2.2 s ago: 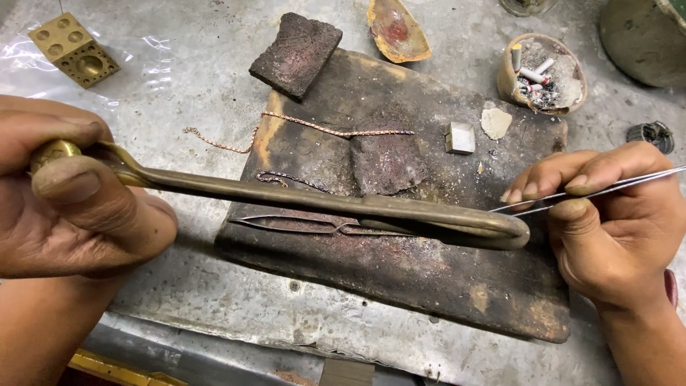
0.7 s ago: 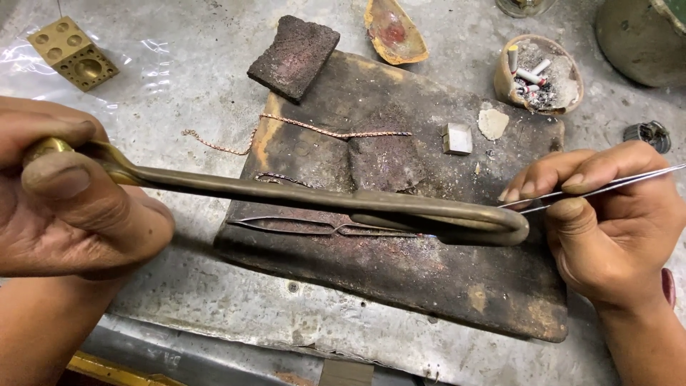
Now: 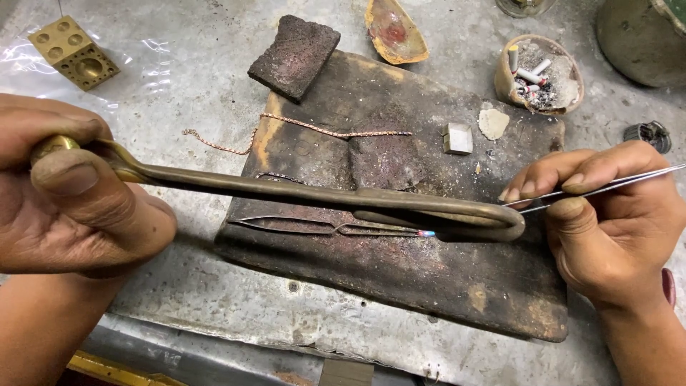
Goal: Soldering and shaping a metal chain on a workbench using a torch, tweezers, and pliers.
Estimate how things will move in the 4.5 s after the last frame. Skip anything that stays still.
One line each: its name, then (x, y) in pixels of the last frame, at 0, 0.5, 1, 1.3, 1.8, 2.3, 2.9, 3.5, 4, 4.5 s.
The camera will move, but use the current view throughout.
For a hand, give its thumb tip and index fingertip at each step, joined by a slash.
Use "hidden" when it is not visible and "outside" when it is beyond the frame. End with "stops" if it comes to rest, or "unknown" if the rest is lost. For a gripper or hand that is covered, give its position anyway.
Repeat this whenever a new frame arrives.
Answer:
brass soldering torch: (214, 183) (214, 184) (215, 181) (214, 170) (213, 163) (223, 195) stops
long steel tweezers: (590, 188) (588, 188) (588, 188) (590, 186) (582, 139) (544, 158) stops
left hand: (59, 154)/(87, 130) (59, 154)/(90, 132) (64, 150)/(90, 128) (60, 142)/(100, 131) (59, 124)/(86, 110) (100, 158)/(102, 135) (124, 162)/(110, 141) (128, 163)/(121, 146) (125, 162)/(120, 144) (123, 163)/(118, 142)
right hand: (563, 203)/(585, 186) (563, 203)/(585, 186) (564, 205)/(583, 185) (566, 203)/(585, 184) (574, 149)/(568, 136) (534, 167)/(532, 161) (534, 171)/(530, 161) stops

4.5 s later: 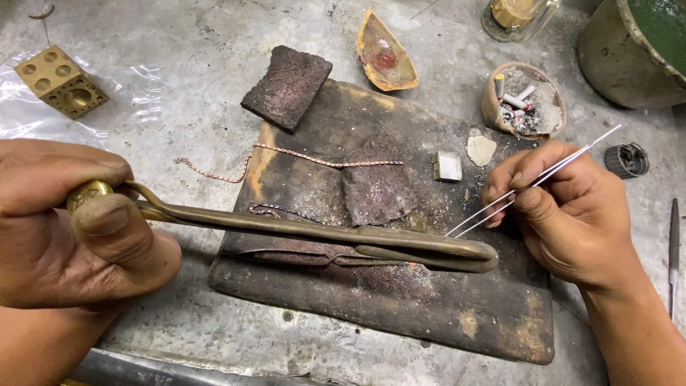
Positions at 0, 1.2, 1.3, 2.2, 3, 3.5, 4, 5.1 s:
brass soldering torch: (227, 221) (226, 218) (226, 218) (228, 216) (230, 215) (199, 201) outside outside
long steel tweezers: (534, 182) (534, 181) (534, 181) (535, 182) (535, 182) (541, 177) (581, 158) outside
left hand: (126, 195)/(119, 171) (130, 190)/(111, 161) (129, 190)/(112, 162) (121, 188)/(115, 164) (121, 184)/(124, 166) (38, 183)/(74, 162) unknown
right hand: (522, 195)/(521, 184) (523, 195)/(522, 185) (522, 195)/(521, 184) (523, 194)/(522, 184) (522, 193)/(523, 182) (526, 187)/(527, 177) (565, 166)/(576, 149) outside

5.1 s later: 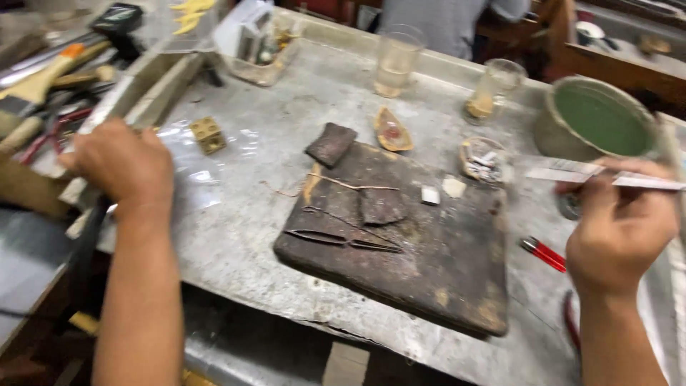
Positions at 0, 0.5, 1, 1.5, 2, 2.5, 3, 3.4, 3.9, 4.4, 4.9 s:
brass soldering torch: (145, 110) (155, 124) stops
long steel tweezers: (611, 178) (675, 130) (484, 222) (483, 223) (492, 214) (527, 198) outside (671, 147) outside (582, 249) (474, 179)
dark cross-locking tweezers: (343, 241) (343, 241) (343, 243) (344, 243) (330, 246) stops
darkened metal chain: (352, 224) (352, 224) (352, 224) (352, 224) (357, 228) (363, 226) hidden hidden hidden (466, 288) (448, 296)
left hand: (148, 130)/(121, 138) (284, 187)/(281, 188) (323, 245)/(320, 227) (318, 230)/(315, 232) (303, 213)/(311, 200) (305, 174)/(313, 176) (583, 24)/(619, 12) (593, 70)/(619, 68) (603, 71)/(655, 46) (418, 283)/(431, 294) (313, 186)/(318, 182)
right hand: (603, 171)/(608, 170) (653, 119)/(660, 123) (489, 216)/(490, 215) (487, 215)/(488, 218) (503, 205)/(503, 210) (535, 190)/(532, 194) outside outside outside (584, 238)/(584, 239) (472, 173)/(474, 173)

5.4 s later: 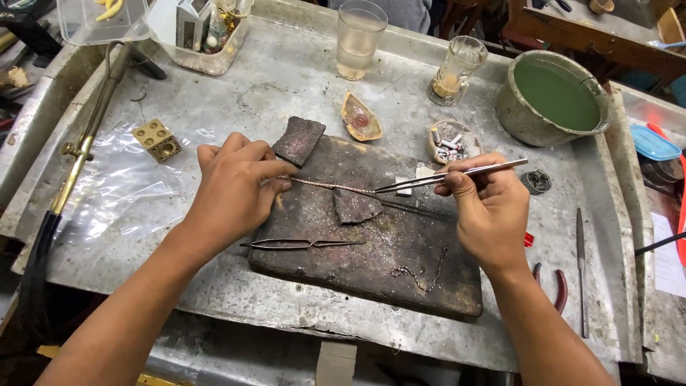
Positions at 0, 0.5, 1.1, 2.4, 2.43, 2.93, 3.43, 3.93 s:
long steel tweezers: (450, 176) (520, 149) (621, 119) (522, 277) (512, 272) (478, 231) stops
bright copper-colored chain: (311, 182) (336, 141) (560, 90) (421, 338) (422, 339) (417, 320) (269, 384) (203, 261)
left hand: (287, 186)/(297, 177) (321, 117)/(323, 129) (552, 26)/(559, 27) (386, 325)/(381, 322) (386, 326)/(383, 320) (384, 340)/(386, 332) (205, 336)/(213, 333) (230, 261)/(223, 246)
right hand: (451, 170)/(449, 172) (516, 138)/(513, 147) (647, 111)/(644, 117) (518, 299)/(526, 289) (515, 300)/(516, 288) (454, 278)/(454, 274) (371, 346)/(377, 340) (254, 241)/(270, 253)

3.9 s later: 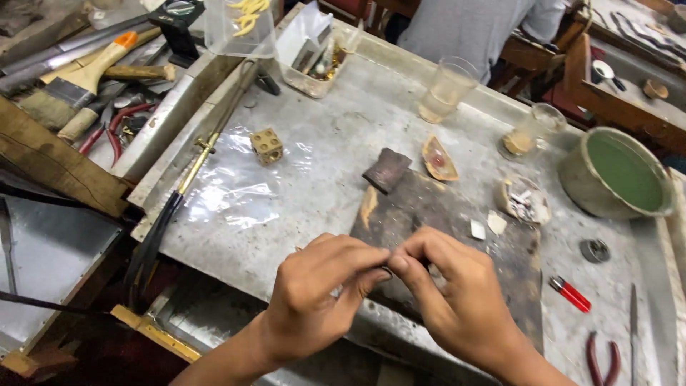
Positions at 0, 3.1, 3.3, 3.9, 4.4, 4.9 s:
bright copper-colored chain: (386, 268) (334, 209) (356, 223) (419, 240) (455, 205) (520, 195)
left hand: (386, 271)/(389, 258) (329, 206)/(328, 215) (360, 211)/(354, 220) (410, 202)/(415, 219) (476, 180)/(492, 199) (501, 167)/(501, 176)
right hand: (396, 258)/(404, 271) outside (443, 354)/(435, 343) (420, 270)/(418, 270) (463, 235)/(460, 207) (539, 231)/(538, 223)

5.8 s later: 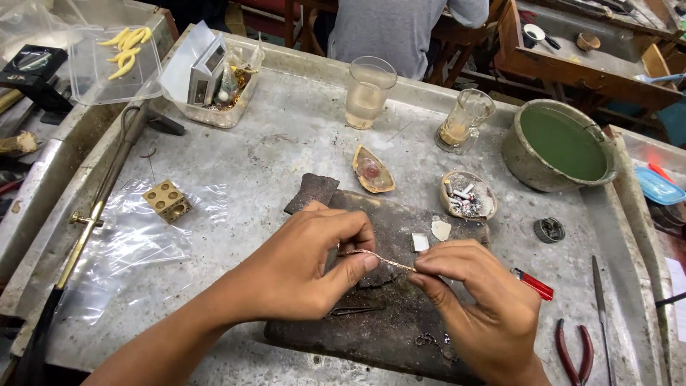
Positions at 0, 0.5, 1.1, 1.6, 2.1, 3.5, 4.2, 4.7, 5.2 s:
darkened metal chain: (434, 343) (434, 343) (434, 343) (434, 343) (434, 343) (434, 343) (434, 343) (450, 348) (482, 332)
bright copper-colored chain: (386, 261) (380, 279) (384, 277) (395, 286) (405, 290) (391, 270) hidden hidden (237, 295)
left hand: (376, 260)/(365, 265) (402, 303)/(396, 275) (398, 292)/(393, 279) (404, 295)/(402, 290) (405, 294)/(403, 291) (382, 270)/(384, 271) (236, 273)/(233, 274) (245, 279)/(242, 282) (234, 264)/(230, 265)
right hand: (411, 275)/(420, 265) (402, 285)/(408, 275) (410, 285)/(413, 277) (409, 291)/(414, 285) (411, 290)/(416, 287) (460, 271)/(465, 272) (517, 339)/(494, 307) (481, 326)/(476, 313) (543, 328)/(549, 326)

